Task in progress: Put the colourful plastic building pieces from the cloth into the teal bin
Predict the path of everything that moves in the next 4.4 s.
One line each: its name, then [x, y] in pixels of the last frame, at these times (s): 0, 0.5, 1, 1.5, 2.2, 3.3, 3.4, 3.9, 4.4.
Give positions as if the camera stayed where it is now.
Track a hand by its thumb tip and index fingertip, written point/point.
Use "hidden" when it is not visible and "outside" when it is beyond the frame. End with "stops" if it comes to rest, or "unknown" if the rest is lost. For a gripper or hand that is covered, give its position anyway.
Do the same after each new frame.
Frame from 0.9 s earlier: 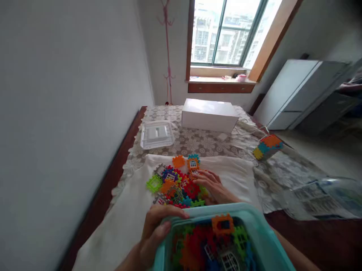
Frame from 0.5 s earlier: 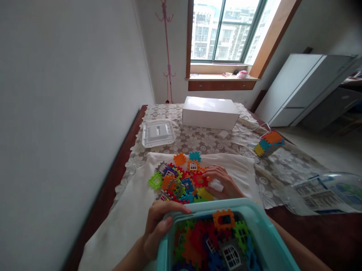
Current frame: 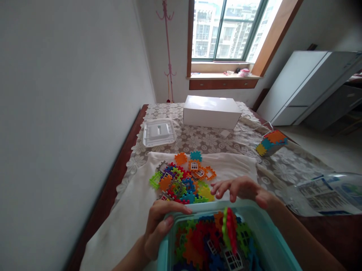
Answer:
teal plastic bin: [223, 240] [224, 242] [225, 244] [225, 245] [226, 246] stops
red and green building pieces: [212, 205] [233, 252] stops
stack of orange, yellow and green pieces: [208, 175] [209, 175] [205, 176] [208, 175] [211, 174] [208, 180] [208, 180] [216, 178] [212, 172]

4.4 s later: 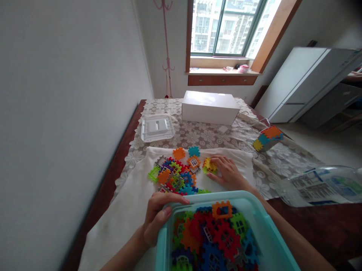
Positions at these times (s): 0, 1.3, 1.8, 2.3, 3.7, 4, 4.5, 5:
teal plastic bin: [222, 235] [222, 236] [222, 237] [222, 237] [223, 239] [224, 243] outside outside
stack of orange, yellow and green pieces: [210, 166] [208, 170] [208, 172] [208, 174] [208, 177] [209, 176] [211, 174] [213, 172]
left hand: [168, 208]/[182, 203] [167, 206]/[181, 202] [168, 207]/[182, 203] [168, 207]/[182, 202] [168, 208]/[184, 204] [169, 208]/[184, 203] [177, 208]/[190, 205] [177, 207]/[189, 204]

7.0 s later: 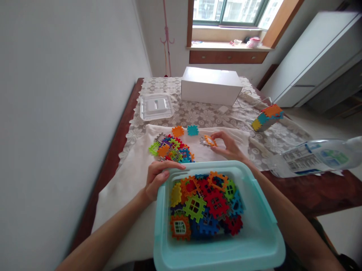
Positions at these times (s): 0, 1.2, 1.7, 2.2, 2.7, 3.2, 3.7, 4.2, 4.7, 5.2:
teal plastic bin: [216, 217] [215, 214] [213, 211] [214, 210] [213, 209] [215, 210] stops
teal and orange square pieces: [186, 131] [181, 131] [186, 125] [199, 183] stops
stack of blue, teal, green and grey pieces: hidden hidden hidden hidden [184, 151] [205, 149] [208, 149] [202, 154] [205, 148] [210, 144]

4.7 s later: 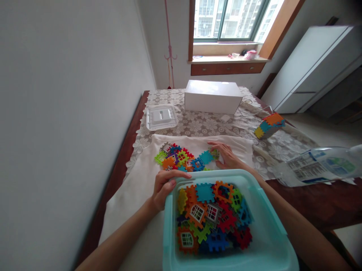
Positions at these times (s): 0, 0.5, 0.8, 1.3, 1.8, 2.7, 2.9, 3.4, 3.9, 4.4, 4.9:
stack of blue, teal, green and grey pieces: [209, 156] [214, 152] [214, 152] [211, 152] [205, 157] [211, 153] [213, 151] [215, 152] [216, 154] stops
right hand: [218, 161]/[209, 154] [212, 156]/[215, 152] [213, 156]/[216, 154] [209, 156]/[213, 154] [202, 166]/[197, 163] [208, 158]/[209, 154] [213, 156]/[212, 154] [214, 157]/[207, 147] [214, 157]/[208, 151] [212, 155]/[210, 151] [210, 158]/[209, 152]

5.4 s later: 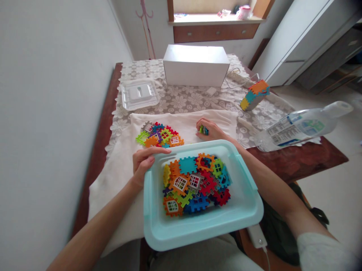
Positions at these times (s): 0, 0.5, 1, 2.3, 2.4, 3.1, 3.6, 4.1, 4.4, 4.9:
stack of blue, teal, green and grey pieces: [204, 130] [205, 129] [208, 129] [196, 182] stops
lime green and red pieces: [166, 134] [166, 134] [166, 134] [166, 134] [166, 135] [208, 124] [225, 196] stops
stack of yellow, teal, green and blue pieces: hidden hidden hidden hidden hidden [199, 138] [201, 137] [206, 129] [200, 132] [206, 131]
right hand: [198, 134]/[198, 131] [201, 134]/[198, 128] [200, 133]/[203, 128] [168, 139]/[159, 138] [167, 138]/[158, 137] [221, 129]/[207, 120] [203, 145]/[195, 137] [205, 130]/[200, 127] [199, 134]/[195, 133] [199, 133]/[197, 131]

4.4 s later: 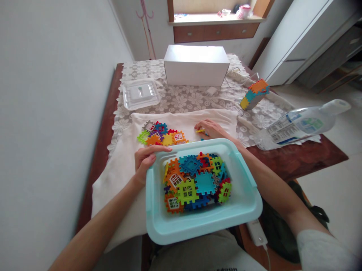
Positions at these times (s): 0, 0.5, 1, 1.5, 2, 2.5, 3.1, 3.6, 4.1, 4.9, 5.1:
stack of yellow, teal, green and blue pieces: [201, 131] [207, 130] [206, 137] [205, 134] [199, 140] [201, 129] [199, 136] [205, 132] [194, 132] [203, 126] [202, 130]
right hand: [200, 133]/[196, 132] [199, 132]/[198, 131] [205, 145]/[199, 142] [201, 141]/[197, 134] [200, 152]/[191, 149] [201, 134]/[195, 124] [196, 140]/[189, 137] [203, 133]/[194, 131] [192, 136]/[185, 131] [198, 127]/[197, 129] [196, 133]/[196, 131]

